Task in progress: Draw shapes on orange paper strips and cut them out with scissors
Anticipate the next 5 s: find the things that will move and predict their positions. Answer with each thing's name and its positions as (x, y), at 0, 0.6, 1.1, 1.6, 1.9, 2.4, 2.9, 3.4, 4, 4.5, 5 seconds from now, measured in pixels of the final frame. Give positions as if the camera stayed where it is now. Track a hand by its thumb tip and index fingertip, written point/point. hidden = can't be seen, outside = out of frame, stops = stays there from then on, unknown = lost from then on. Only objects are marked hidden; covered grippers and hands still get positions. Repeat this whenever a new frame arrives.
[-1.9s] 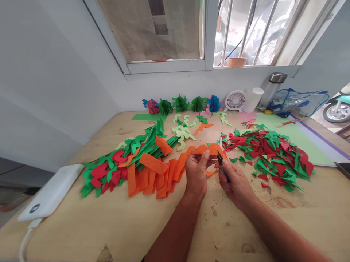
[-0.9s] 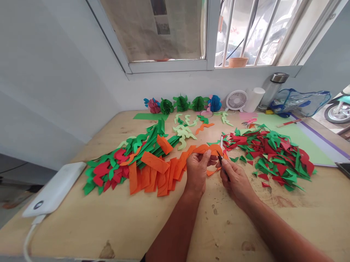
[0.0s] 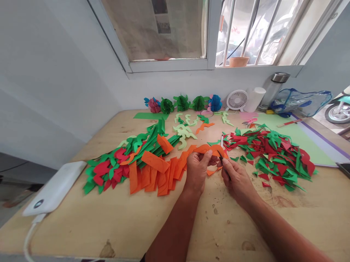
small black thread snips: (221, 161) (221, 160) (220, 160) (226, 159) (239, 157) (242, 155) (228, 162) (224, 165) stops
folded orange paper strip: (212, 150) (209, 148) (208, 147) (214, 149) (217, 150) (226, 156) (214, 152) stops
left hand: (215, 149)/(216, 155) (210, 149)/(209, 154) (210, 150)/(206, 154) (215, 152)/(212, 156) (220, 154)/(217, 158) (221, 156)/(220, 158) (214, 153)/(210, 156) (216, 155)/(212, 158) stops
right hand: (222, 158)/(221, 169) (222, 158)/(217, 167) (220, 160)/(217, 169) (225, 158)/(221, 166) (227, 158)/(227, 161) (229, 157)/(238, 166) (229, 156)/(221, 167) (223, 160)/(220, 172) stops

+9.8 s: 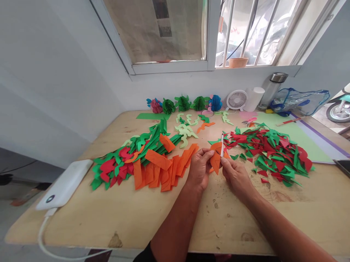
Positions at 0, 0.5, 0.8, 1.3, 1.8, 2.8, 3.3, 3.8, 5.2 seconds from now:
small black thread snips: (221, 159) (222, 158) (222, 157) (222, 157) (223, 157) (242, 153) (230, 155) (240, 153) (223, 161)
folded orange paper strip: (216, 155) (217, 155) (218, 155) (217, 154) (218, 155) (216, 158) (216, 158) (226, 152) (217, 144)
left hand: (216, 152)/(212, 154) (218, 153)/(215, 154) (219, 153)/(215, 156) (219, 152)/(215, 154) (219, 152)/(215, 154) (217, 152)/(212, 155) (219, 150)/(213, 154) (226, 154)/(223, 157) (214, 150)/(209, 152)
right hand: (220, 157)/(220, 170) (222, 157)/(219, 168) (222, 157)/(221, 169) (222, 156)/(220, 169) (221, 156)/(220, 169) (230, 153)/(234, 158) (220, 159)/(224, 164) (229, 154)/(230, 158) (224, 154)/(218, 168)

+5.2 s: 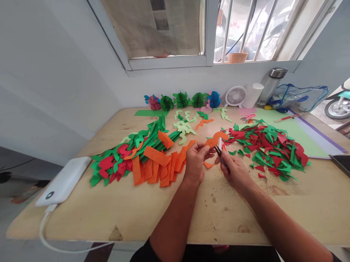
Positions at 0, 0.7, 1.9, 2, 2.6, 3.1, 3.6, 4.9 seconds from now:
small black thread snips: (221, 156) (222, 157) (221, 157) (221, 157) (221, 156) (220, 154) (219, 154) (238, 147)
folded orange paper strip: (215, 140) (220, 142) (219, 142) (218, 142) (219, 142) (219, 143) (216, 141) (226, 148)
left hand: (212, 146)/(207, 148) (214, 148)/(210, 150) (215, 147)/(210, 150) (215, 148)/(210, 150) (215, 148)/(210, 150) (213, 146)/(209, 150) (209, 145)/(205, 148) (224, 155)/(221, 158)
right hand: (222, 150)/(216, 163) (222, 149)/(218, 164) (222, 150)/(219, 164) (222, 150)/(219, 164) (221, 150)/(220, 164) (220, 151)/(219, 164) (220, 151)/(217, 164) (228, 148)/(230, 152)

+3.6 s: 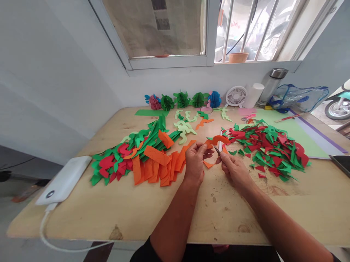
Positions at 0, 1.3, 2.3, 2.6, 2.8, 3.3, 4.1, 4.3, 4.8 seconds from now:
small black thread snips: (219, 154) (239, 147) (221, 157) stops
folded orange paper strip: (217, 140) (226, 148) (213, 138) stops
left hand: (209, 145)/(206, 148) (224, 155)/(222, 158) (213, 145)/(210, 147) stops
right hand: (220, 151)/(218, 164) (228, 148)/(231, 152) (222, 151)/(218, 164) stops

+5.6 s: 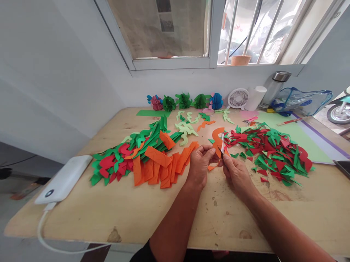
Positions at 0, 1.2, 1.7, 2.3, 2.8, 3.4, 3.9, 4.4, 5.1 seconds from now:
small black thread snips: (223, 156) (222, 156) (223, 157) (224, 156) (224, 156) (225, 155) (225, 155) (226, 153) (236, 151)
folded orange paper strip: (218, 141) (217, 143) (217, 143) (217, 143) (217, 143) (217, 143) (217, 143) (214, 142) (226, 155)
left hand: (217, 149)/(214, 151) (216, 149)/(213, 151) (217, 150)/(214, 150) (218, 151)/(215, 152) (219, 150)/(216, 153) (220, 151)/(216, 155) (220, 151)/(216, 156) (218, 149)/(213, 152) (228, 159)/(223, 162)
right hand: (223, 154)/(220, 166) (222, 155)/(220, 168) (223, 154)/(220, 168) (224, 154)/(221, 168) (224, 154)/(221, 168) (224, 155)/(225, 168) (224, 155)/(223, 168) (227, 152)/(223, 165) (227, 153)/(233, 162)

